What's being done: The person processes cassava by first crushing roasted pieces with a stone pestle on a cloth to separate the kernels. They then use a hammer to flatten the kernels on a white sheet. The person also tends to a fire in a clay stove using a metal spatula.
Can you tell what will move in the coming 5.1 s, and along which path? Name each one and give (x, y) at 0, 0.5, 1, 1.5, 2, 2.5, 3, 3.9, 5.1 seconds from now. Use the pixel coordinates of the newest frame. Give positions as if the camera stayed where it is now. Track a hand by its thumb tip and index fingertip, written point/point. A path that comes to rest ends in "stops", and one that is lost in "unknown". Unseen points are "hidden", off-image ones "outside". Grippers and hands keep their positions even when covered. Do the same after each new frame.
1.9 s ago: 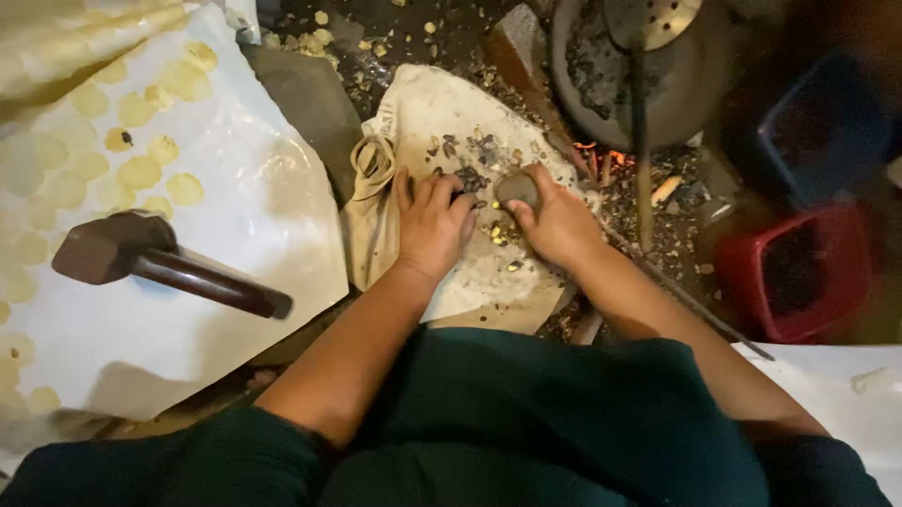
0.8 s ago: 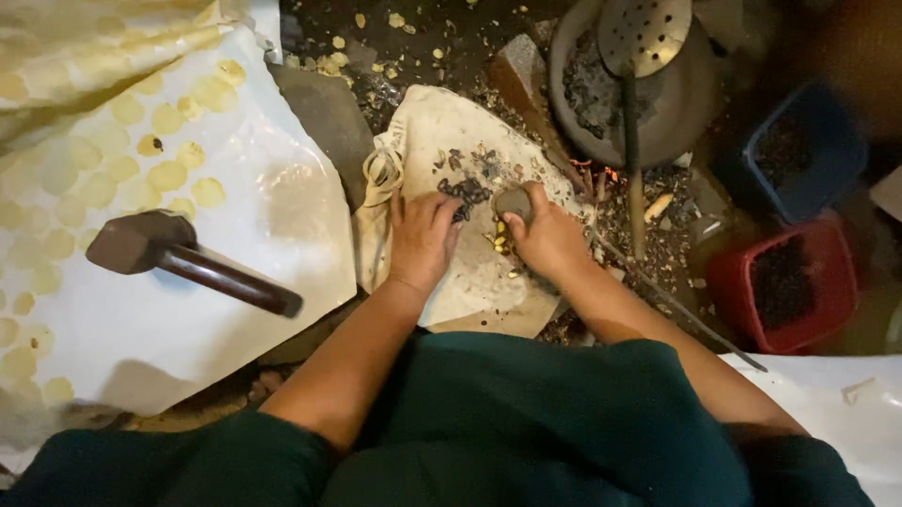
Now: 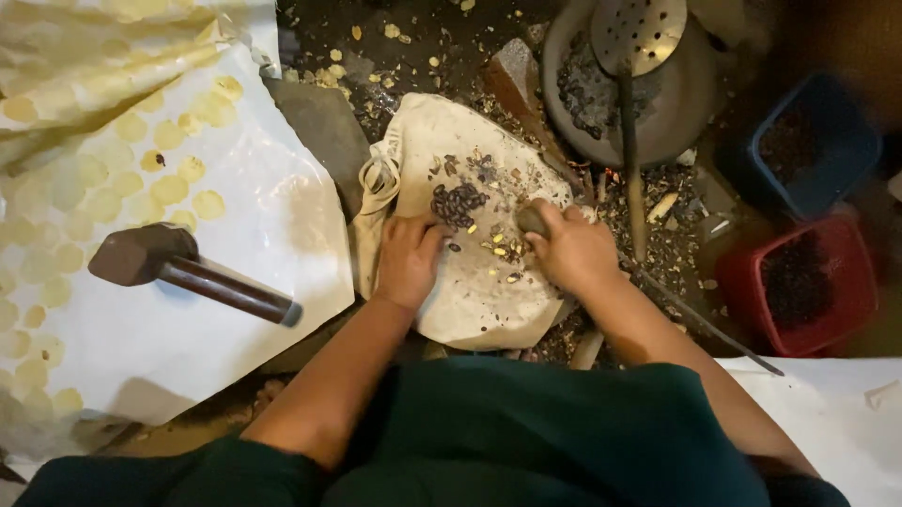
round grey stone: (531, 221) (515, 201) (502, 203) (550, 211) (533, 209) (530, 229) (553, 222) (516, 190) (556, 192)
left hand: (445, 239)/(445, 232) (446, 241)/(448, 213) (444, 237)/(439, 227) (505, 229)/(504, 213) (432, 219)/(433, 208) (433, 220)/(438, 209) (505, 206)/(505, 189) (429, 216)/(433, 189) (494, 254)/(476, 234)
right hand: (529, 243)/(533, 207) (517, 225)/(524, 188) (501, 229)/(514, 199) (545, 234)/(560, 204) (525, 226)/(539, 196) (525, 247)/(540, 215) (543, 244)/(557, 216) (509, 215)/(525, 192) (544, 217)/(556, 184)

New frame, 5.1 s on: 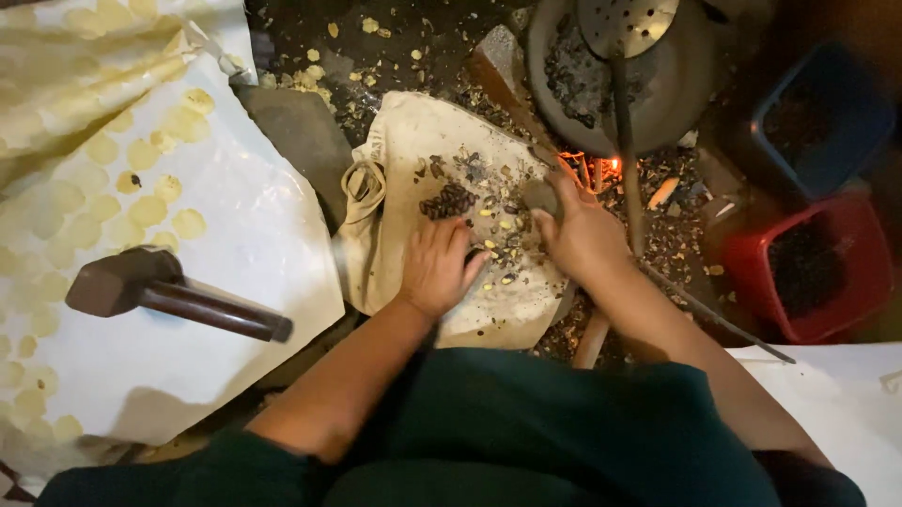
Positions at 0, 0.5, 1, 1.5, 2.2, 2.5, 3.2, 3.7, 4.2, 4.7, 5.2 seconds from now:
round grey stone: (540, 197) (528, 204) (531, 206) (544, 200) (553, 210) (572, 219) stops
long thin stick: (676, 289) (676, 289) (676, 289) (676, 289) (676, 289) (676, 289) (676, 289) (676, 289) (676, 289) (727, 311) (704, 286)
left hand: (487, 255)/(467, 235) (482, 256)/(471, 243) (481, 255)/(474, 245) (483, 254)/(478, 233) (481, 254)/(476, 236) (481, 251)/(475, 233) (504, 275)/(503, 261) (486, 257)/(486, 252) (493, 277)/(482, 240) stops
right hand: (535, 216)/(547, 180) (519, 215)/(539, 190) (526, 218)/(544, 184) (533, 209)/(557, 188) (553, 232)/(564, 193) (510, 220)/(512, 216) (515, 269)/(508, 278) (520, 271)/(530, 278) (612, 253)/(620, 237) (665, 289)/(659, 271) (640, 258)/(643, 248)

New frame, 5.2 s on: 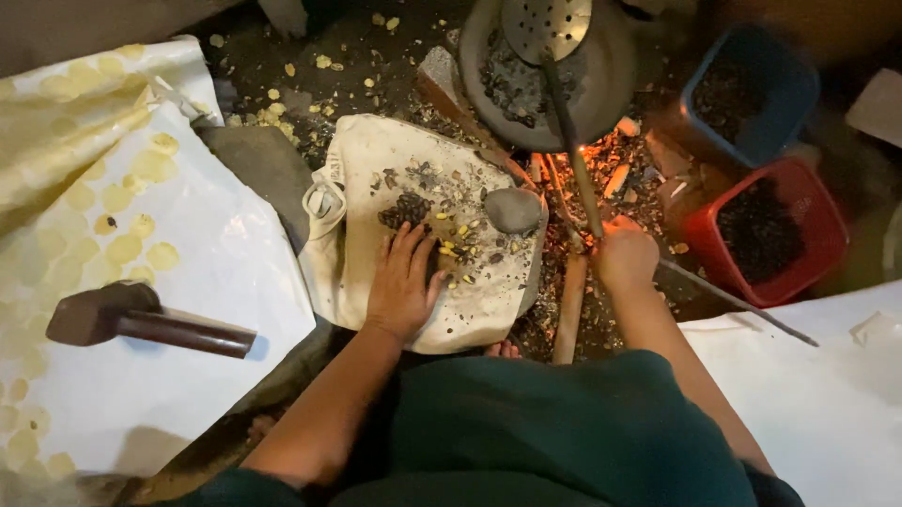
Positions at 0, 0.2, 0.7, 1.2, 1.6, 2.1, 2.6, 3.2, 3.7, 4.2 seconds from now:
long thin stick: (662, 262) (657, 298) (639, 306) (638, 305) (649, 255) (655, 242) stops
handful of yellow kernels: (451, 238) (451, 238) (451, 238) (451, 238) (451, 238) (451, 238) (451, 238) (451, 238) (469, 253) (487, 267)
left hand: (447, 270)/(434, 236) (447, 269)/(435, 236) (446, 270)/(433, 235) (446, 269)/(433, 236) (436, 265)/(431, 237) (426, 256)/(426, 244) (422, 256)/(427, 251) (429, 246)/(434, 234) (432, 234)/(446, 237) (449, 262)/(457, 254)
right hand: (600, 244)/(602, 234) (606, 277)/(603, 261) (585, 264)/(600, 278) (587, 271)/(588, 260) (607, 223)/(606, 209) (478, 266)/(479, 252) (445, 231)/(445, 218) (478, 267)/(481, 256) (462, 288)/(462, 279) (478, 288)/(478, 278)

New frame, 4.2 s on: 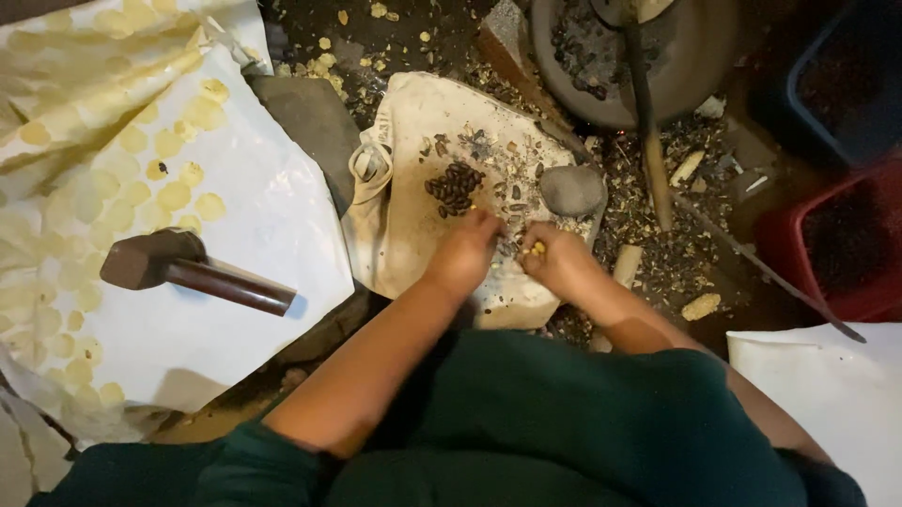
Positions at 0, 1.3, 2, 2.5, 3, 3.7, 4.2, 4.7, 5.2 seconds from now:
heavy hammer with dark handle: (190, 272) (190, 272) (190, 272) (190, 272) (190, 272) (190, 272) (222, 255) (249, 98) (257, 139)
handful of yellow kernels: (536, 249) (512, 199) (433, 233) (430, 231) (431, 220) (70, 89) (138, 186) (171, 233) (171, 233)
left hand: (494, 239)/(503, 231) (499, 266)/(501, 255) (426, 210)/(443, 209) (427, 205)/(443, 216) (421, 200)/(438, 192) (48, 62)/(55, 16) (165, 209)/(174, 203) (230, 145)/(236, 124) (150, 181)/(117, 166)
right hand: (523, 269)/(523, 259) (500, 222)/(504, 210) (469, 217)/(473, 208) (498, 192)/(501, 193) (473, 215)/(478, 209) (333, 219)/(309, 196) (224, 271)/(245, 246) (241, 124)/(274, 111) (251, 159)/(286, 145)

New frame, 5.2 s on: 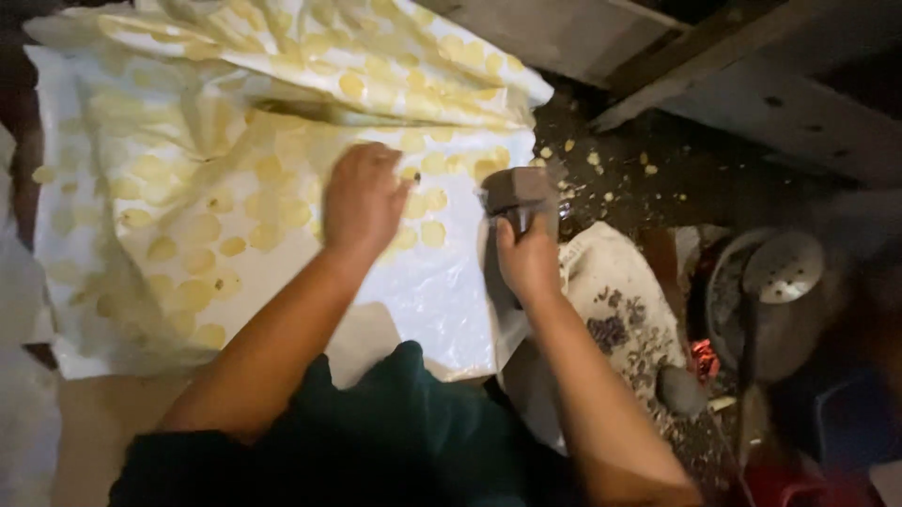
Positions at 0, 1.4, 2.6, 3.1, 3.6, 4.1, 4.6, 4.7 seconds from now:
heavy hammer with dark handle: (519, 215) (521, 193) (504, 215) (505, 230) (505, 219) (531, 216) (482, 270) (482, 270)
left hand: (409, 184)/(400, 158) (380, 212)/(379, 200) (376, 218)/(371, 204) (436, 249)/(437, 244) (428, 245)/(418, 230) (453, 257)/(460, 243) (367, 208)/(379, 192) (362, 210)/(354, 191)
right hand: (499, 223)/(523, 228) (492, 197)/(517, 200) (472, 220)/(502, 220) (474, 236)/(499, 239) (481, 226)/(506, 229) (499, 220)/(520, 233) (467, 278)/(494, 276) (463, 278)/(494, 277)

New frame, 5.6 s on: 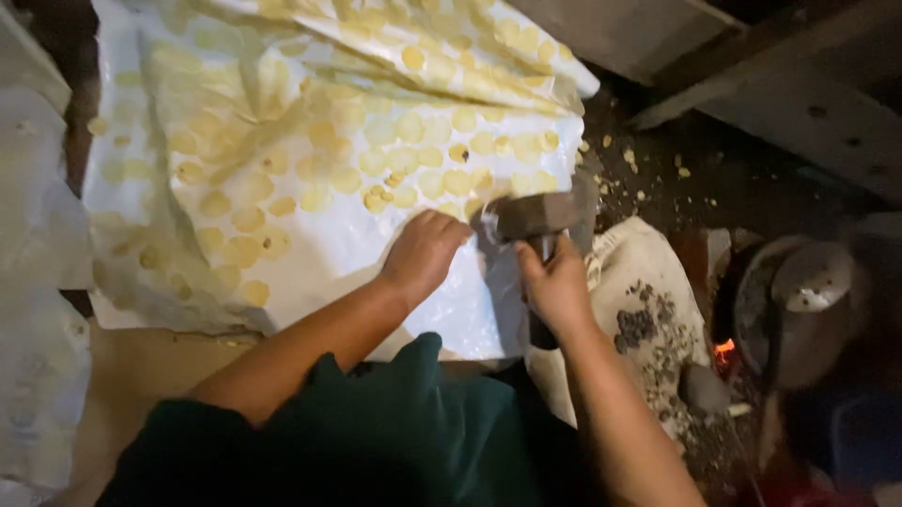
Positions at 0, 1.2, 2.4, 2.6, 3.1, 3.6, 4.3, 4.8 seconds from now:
heavy hammer with dark handle: (540, 241) (513, 263) (509, 267) (504, 255) (467, 272) (508, 248) (577, 285) (450, 260)
left hand: (465, 240)/(464, 238) (408, 195)/(420, 185) (411, 213)/(406, 204) (432, 244)/(433, 238) (408, 217)/(413, 204) (376, 206)/(378, 198) (413, 261)/(412, 237) (354, 216)/(352, 208)
right hand: (521, 245)/(535, 252) (496, 270)/(518, 274) (491, 279)/(516, 282) (485, 266)/(510, 259) (455, 283)/(483, 273) (482, 253)/(510, 259) (506, 297)/(514, 294) (435, 277)/(458, 266)

